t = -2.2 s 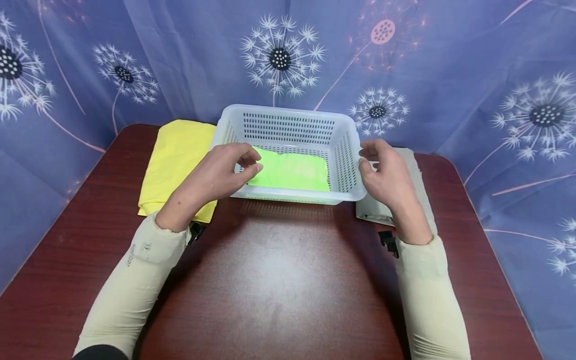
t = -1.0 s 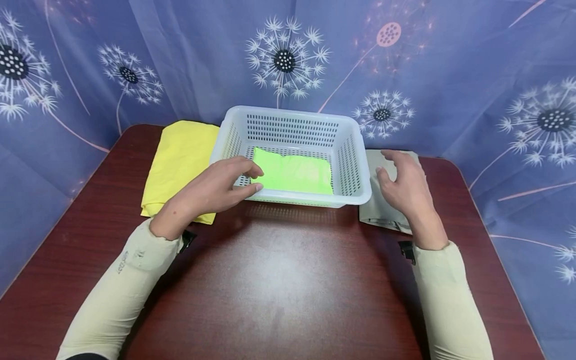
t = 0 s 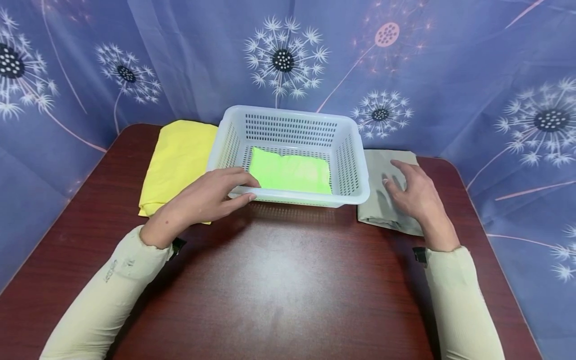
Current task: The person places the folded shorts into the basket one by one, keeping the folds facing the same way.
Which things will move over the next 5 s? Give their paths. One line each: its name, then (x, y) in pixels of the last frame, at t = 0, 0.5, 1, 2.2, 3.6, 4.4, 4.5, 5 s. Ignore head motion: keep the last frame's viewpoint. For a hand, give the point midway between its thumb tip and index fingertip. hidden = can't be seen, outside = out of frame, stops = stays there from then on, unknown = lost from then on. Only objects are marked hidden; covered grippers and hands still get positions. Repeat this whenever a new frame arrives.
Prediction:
folded grey shorts: (393, 190) (393, 190) (393, 191) (392, 194) (391, 205) (391, 209) stops
right hand: (391, 169) (387, 177) (383, 182) (381, 186) (390, 199) (388, 205) (387, 206) (385, 210)

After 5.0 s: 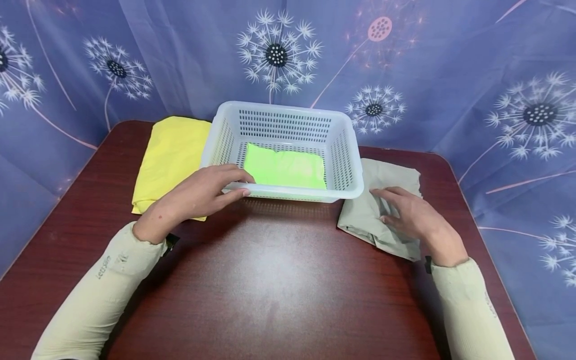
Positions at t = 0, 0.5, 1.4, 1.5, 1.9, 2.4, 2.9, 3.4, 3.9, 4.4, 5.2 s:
folded grey shorts: (383, 206) (380, 211) (380, 219) (380, 220) (378, 225) (374, 230) (370, 236) (365, 240) (360, 244) (352, 249) (341, 254)
right hand: (379, 205) (376, 207) (381, 212) (380, 215) (378, 220) (373, 218) (373, 225) (379, 225) (374, 225) (369, 226) (359, 232)

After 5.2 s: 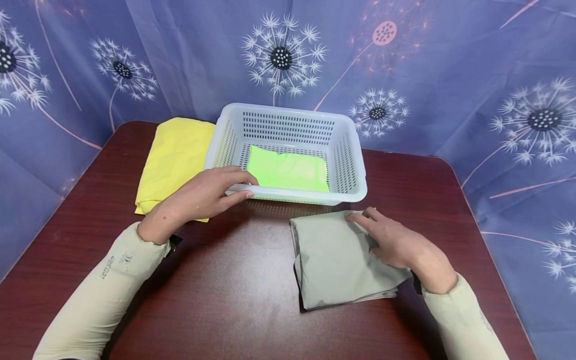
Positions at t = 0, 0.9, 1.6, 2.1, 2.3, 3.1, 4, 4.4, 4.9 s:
folded grey shorts: (344, 257) (333, 260) (322, 258) (316, 257) (314, 256) (303, 254) (296, 253) (292, 252) (291, 252)
right hand: (362, 235) (350, 238) (338, 236) (332, 235) (330, 234) (320, 233) (314, 233) stops

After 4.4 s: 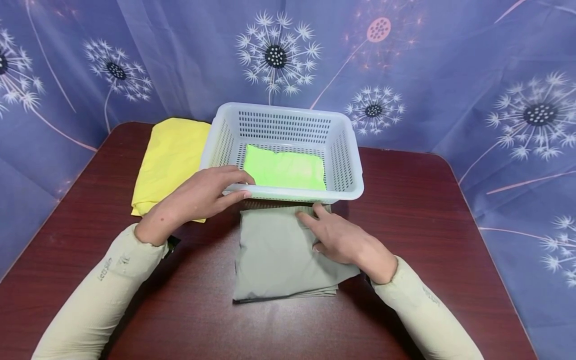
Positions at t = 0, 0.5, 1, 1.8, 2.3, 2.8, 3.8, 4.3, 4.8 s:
left hand: (254, 191) (254, 191) (254, 191) (254, 192) (253, 193) (251, 190) (250, 198) (253, 217) (254, 222)
right hand: (308, 232) (307, 231) (307, 231) (309, 231) (310, 230) (313, 229) (323, 228) (327, 226) (329, 225)

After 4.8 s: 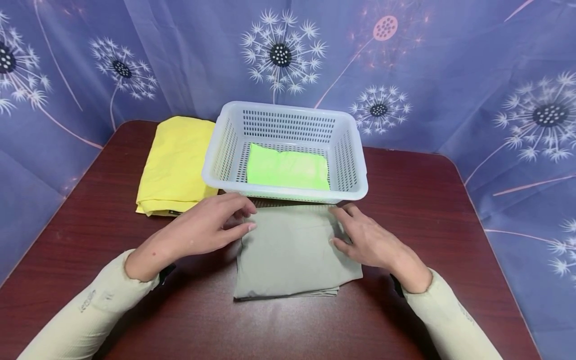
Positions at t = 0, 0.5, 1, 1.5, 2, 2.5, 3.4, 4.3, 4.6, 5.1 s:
left hand: (257, 221) (253, 220) (251, 215) (252, 215) (254, 216) (254, 223) (257, 229) (257, 228) (257, 226) (255, 234)
right hand: (333, 225) (336, 224) (339, 224) (340, 225) (337, 224) (334, 230) (331, 234) (328, 234) (327, 238) (327, 241)

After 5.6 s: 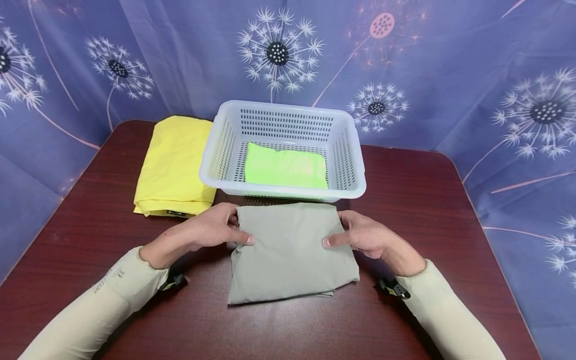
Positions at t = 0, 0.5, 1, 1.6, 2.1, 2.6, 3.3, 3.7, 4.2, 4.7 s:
left hand: (249, 237) (259, 228) (254, 225) (256, 224) (257, 222) (257, 222) (256, 226) (257, 224) (256, 221) (255, 219)

